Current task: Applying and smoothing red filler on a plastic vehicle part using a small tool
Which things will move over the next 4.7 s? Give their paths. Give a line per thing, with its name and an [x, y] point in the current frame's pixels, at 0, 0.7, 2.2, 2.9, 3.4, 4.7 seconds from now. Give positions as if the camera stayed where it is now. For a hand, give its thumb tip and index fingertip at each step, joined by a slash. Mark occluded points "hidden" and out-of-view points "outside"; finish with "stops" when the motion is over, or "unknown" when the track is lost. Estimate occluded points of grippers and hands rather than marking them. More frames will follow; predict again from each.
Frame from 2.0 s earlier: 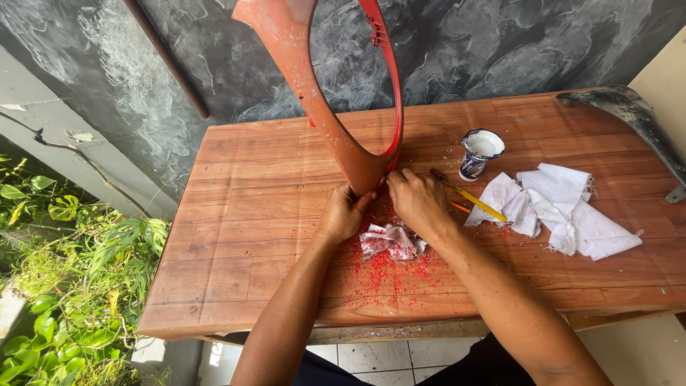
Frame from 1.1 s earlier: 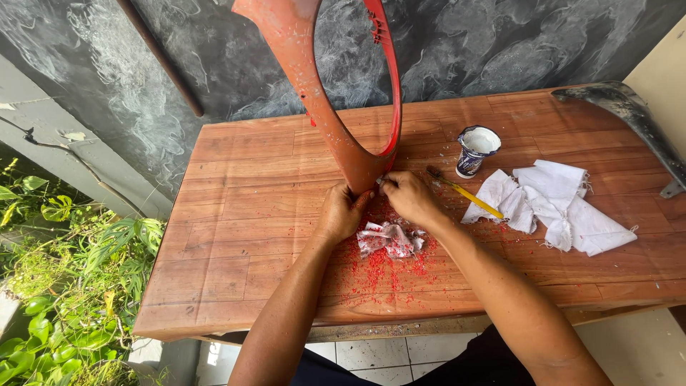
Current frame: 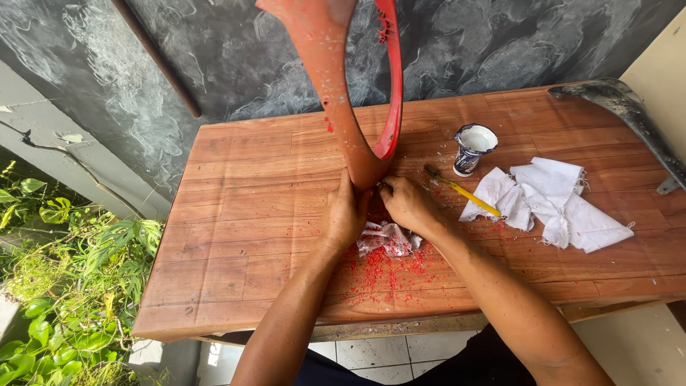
red plastic vehicle panel with oval opening: [348, 107] [328, 108] [288, 111] stops
orange utility knife: [384, 187] [396, 165] [466, 197] [467, 200] [468, 203] hidden
left hand: [369, 194]/[354, 180] [358, 189]/[331, 155] [365, 171]/[372, 146] [375, 172]/[377, 146] [373, 174]/[378, 146] [373, 179]/[377, 152]
right hand: [380, 189]/[379, 190] [379, 164]/[371, 153] [403, 167]/[401, 166] [405, 172]/[400, 175] [407, 173]/[401, 169] [400, 181]/[400, 176]

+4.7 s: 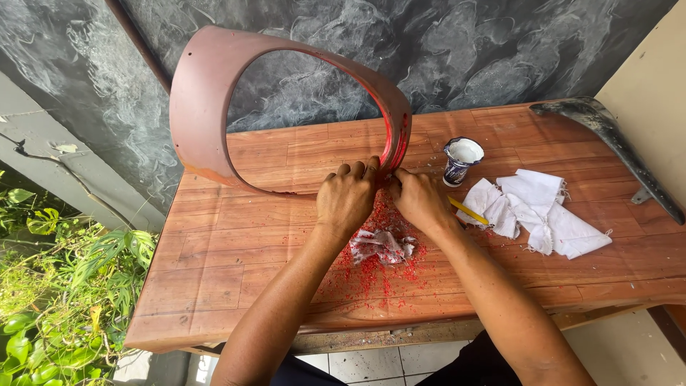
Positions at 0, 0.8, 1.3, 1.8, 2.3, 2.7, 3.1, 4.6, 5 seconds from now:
red plastic vehicle panel with oval opening: [289, 114] [301, 151] [299, 157] [300, 160] [299, 162] [299, 164] [301, 164] [304, 159] [302, 154]
orange utility knife: hidden [451, 219] [421, 202] [395, 187] hidden hidden hidden [397, 189] [420, 228]
left hand: [368, 185]/[372, 158] [370, 195]/[364, 175] [370, 200]/[364, 180] [374, 200]/[368, 184] [371, 201]/[366, 182] [373, 200]/[369, 185] [373, 202]/[370, 188] [372, 202]/[369, 180] [370, 199]/[366, 178]
right hand: [393, 186]/[393, 182] [395, 186]/[394, 183] [393, 186]/[393, 189] [394, 185]/[391, 186] [399, 186]/[395, 185] [394, 188]/[393, 188] [393, 188]/[391, 193] [390, 196]/[390, 201] [387, 190]/[383, 193]

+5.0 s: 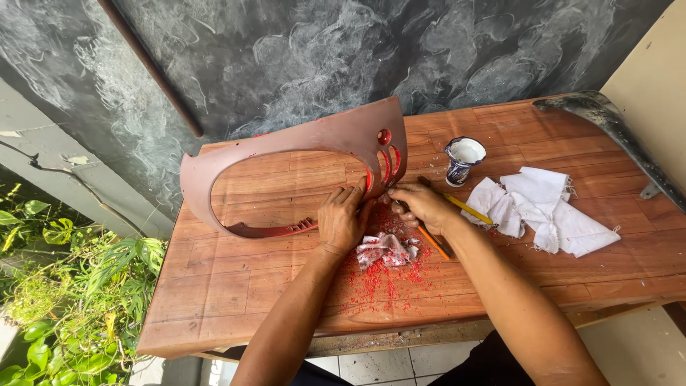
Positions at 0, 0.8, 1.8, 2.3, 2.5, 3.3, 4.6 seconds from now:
red plastic vehicle panel with oval opening: [302, 161] [295, 155] [300, 147] [302, 142] [303, 143] [303, 153] [306, 140]
orange utility knife: [422, 229] [385, 180] [379, 178] [391, 248] [383, 241] hidden hidden
left hand: [372, 202]/[367, 182] [348, 186]/[344, 186] [356, 184]/[352, 184] [359, 182]/[352, 173] [359, 184]/[354, 176] [359, 182]/[358, 183] [338, 184]/[328, 183]
right hand: [388, 192]/[385, 196] [383, 181]/[375, 184] [383, 177]/[375, 181] [381, 179]/[369, 191] [375, 181]/[364, 190] [386, 186]/[381, 182] [395, 185]/[396, 182]

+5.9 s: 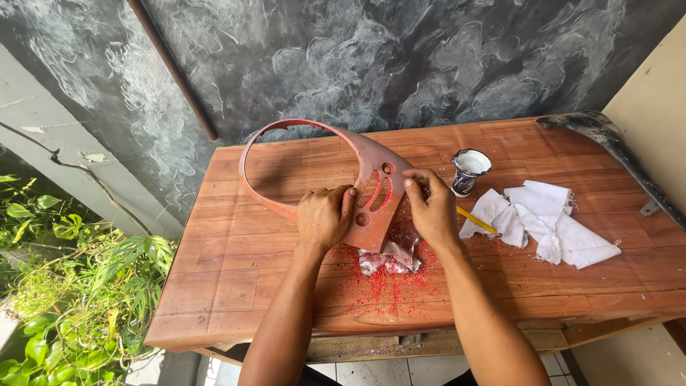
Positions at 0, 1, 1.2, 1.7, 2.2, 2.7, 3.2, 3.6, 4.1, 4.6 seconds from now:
red plastic vehicle panel with oval opening: [345, 180] [334, 188] [333, 188] [341, 187] [341, 190] [327, 185] [325, 187] [332, 187] [334, 183] [337, 184]
orange utility knife: [423, 188] hidden hidden hidden [422, 210] [458, 226] stops
crumpled red-stained rag: [389, 258] [389, 258] [389, 258] [389, 258] [389, 258] [389, 258] [429, 232] [513, 223] [525, 227] [525, 227]
yellow toothbrush: [472, 218] [472, 218] [472, 218] [472, 218] [472, 218] [472, 218] [472, 218] [472, 218] [472, 218] [456, 201]
left hand: [350, 191]/[350, 193] [370, 209]/[358, 196] [370, 208]/[361, 195] [367, 207]/[363, 195] [340, 213]/[343, 195] [326, 203]/[322, 190] [330, 204]/[326, 191] [339, 205]/[333, 193] [351, 195]/[342, 187] [353, 202]/[342, 179]
right hand: [409, 181]/[405, 172] [402, 200]/[396, 190] [398, 208]/[392, 196] [413, 200]/[407, 183] [422, 213]/[418, 200] [378, 261]/[380, 236] [427, 224]/[418, 219] [516, 215]/[511, 207] [449, 225]/[449, 212] [462, 208]/[460, 199]

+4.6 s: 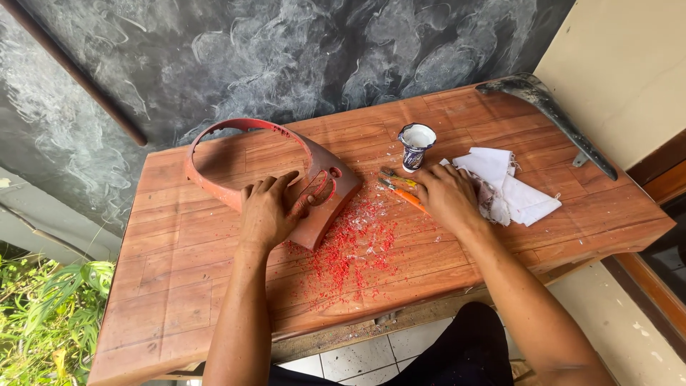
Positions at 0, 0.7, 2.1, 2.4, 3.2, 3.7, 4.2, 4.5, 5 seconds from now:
red plastic vehicle panel with oval opening: [289, 180] [303, 186] [302, 187] [304, 184] [310, 185] [311, 186] [313, 186] [312, 186] [306, 191]
yellow toothbrush: [409, 182] [407, 165] [417, 136] [435, 125] [441, 127] [434, 133] [443, 146] [405, 170] [320, 207]
left hand: [309, 197]/[295, 174] [315, 204]/[300, 194] [309, 197]/[303, 197] [313, 199]/[304, 195] [310, 199]/[303, 189] [301, 198]/[294, 202] [305, 197]/[301, 201] [304, 196]/[299, 197] [293, 191]/[288, 202]
right hand: [418, 188]/[416, 180] [428, 169]/[413, 163] [435, 130]/[436, 137] [458, 120]/[455, 123] [466, 128]/[458, 126] [462, 139]/[459, 138] [460, 151]/[452, 141] [421, 169]/[407, 157] [349, 201]/[340, 196]

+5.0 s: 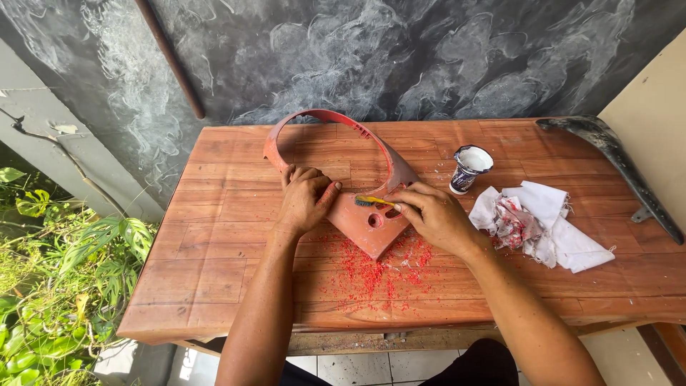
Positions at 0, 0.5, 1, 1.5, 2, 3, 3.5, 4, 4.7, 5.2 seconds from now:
yellow toothbrush: [386, 203] [378, 205] [391, 192] [405, 187] [414, 176] [378, 221] [376, 214] [393, 212] [410, 213] [417, 209]
right hand: [398, 204]/[389, 198] [393, 209]/[384, 204] [405, 194]/[397, 189] [418, 192]/[409, 186] [424, 183]/[417, 179] [398, 223]/[387, 224] [393, 218]/[383, 219] [412, 218]/[401, 215] [424, 218]/[416, 216] [430, 212]/[422, 213]

